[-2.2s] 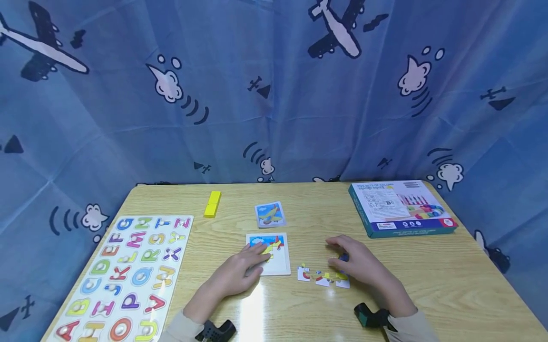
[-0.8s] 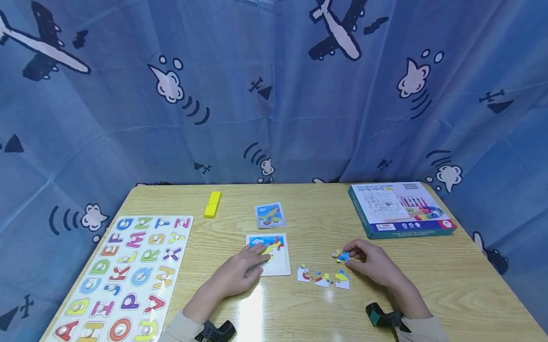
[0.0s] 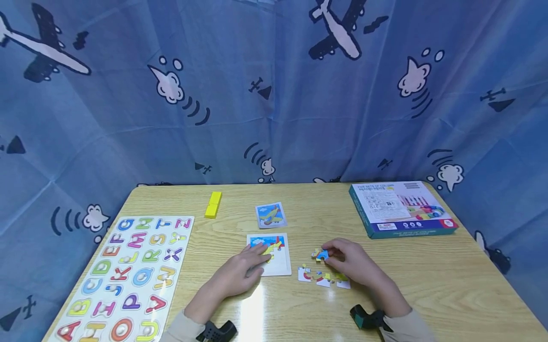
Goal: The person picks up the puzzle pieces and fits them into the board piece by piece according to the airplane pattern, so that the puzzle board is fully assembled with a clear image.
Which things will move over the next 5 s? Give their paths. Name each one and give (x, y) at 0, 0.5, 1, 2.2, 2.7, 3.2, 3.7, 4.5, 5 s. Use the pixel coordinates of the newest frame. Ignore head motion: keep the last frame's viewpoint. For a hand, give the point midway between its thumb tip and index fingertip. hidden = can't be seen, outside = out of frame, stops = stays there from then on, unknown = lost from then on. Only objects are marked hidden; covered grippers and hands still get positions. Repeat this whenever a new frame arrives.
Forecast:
mostly blue puzzle piece: (321, 256) (298, 255) (282, 252) stops
right hand: (332, 253) (309, 253) (293, 250) (290, 251) (289, 252) (290, 251) (308, 259) (315, 274) (313, 271)

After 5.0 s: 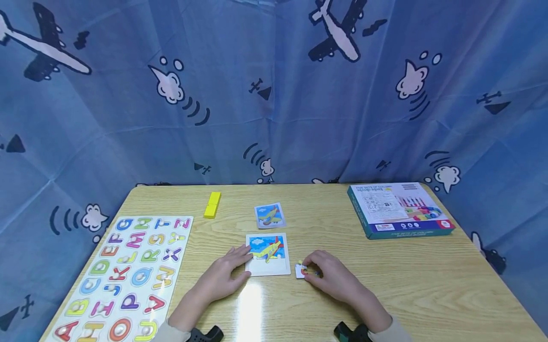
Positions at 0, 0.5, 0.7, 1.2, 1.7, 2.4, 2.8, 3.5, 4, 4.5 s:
white and red corner puzzle piece: (301, 272) (290, 271) (282, 271) (261, 267) (255, 266) stops
right hand: (312, 271) (301, 269) (292, 269) (272, 265) (267, 264) (265, 265) (268, 262) (287, 259) (317, 270) (331, 279)

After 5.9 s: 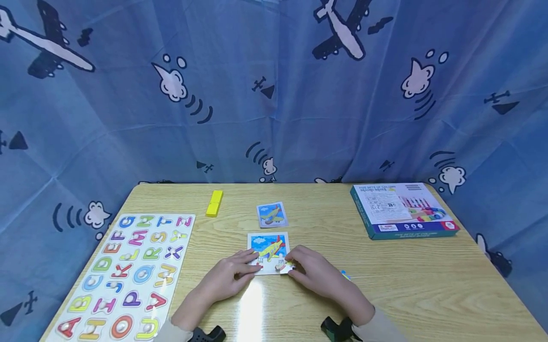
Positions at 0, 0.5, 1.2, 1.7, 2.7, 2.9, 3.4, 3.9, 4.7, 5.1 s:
white, yellow and red edge puzzle piece: (283, 267) (271, 265) (268, 266) (268, 266) (267, 268) (267, 267) (269, 265) stops
left hand: (268, 271) (268, 270) (268, 270) (268, 269) (268, 268) (269, 269) (280, 272) stops
right hand: (296, 266) (283, 262) (279, 262) (280, 264) (279, 265) (280, 264) (280, 262) (298, 260) (352, 277) (352, 282)

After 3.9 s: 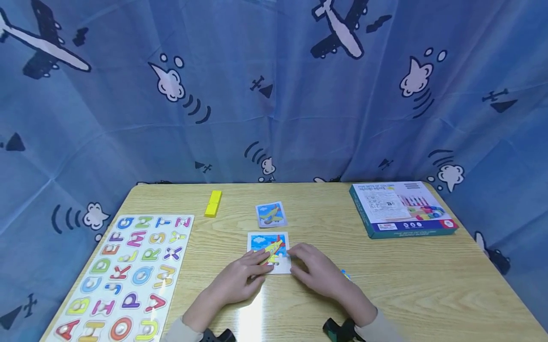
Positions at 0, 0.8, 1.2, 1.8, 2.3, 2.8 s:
yellow, white and blue corner puzzle piece: (346, 275) (343, 278) (342, 279) (336, 276) (307, 268) hidden
right hand: (298, 260) (352, 276) (352, 281) (346, 278) (317, 269) unknown

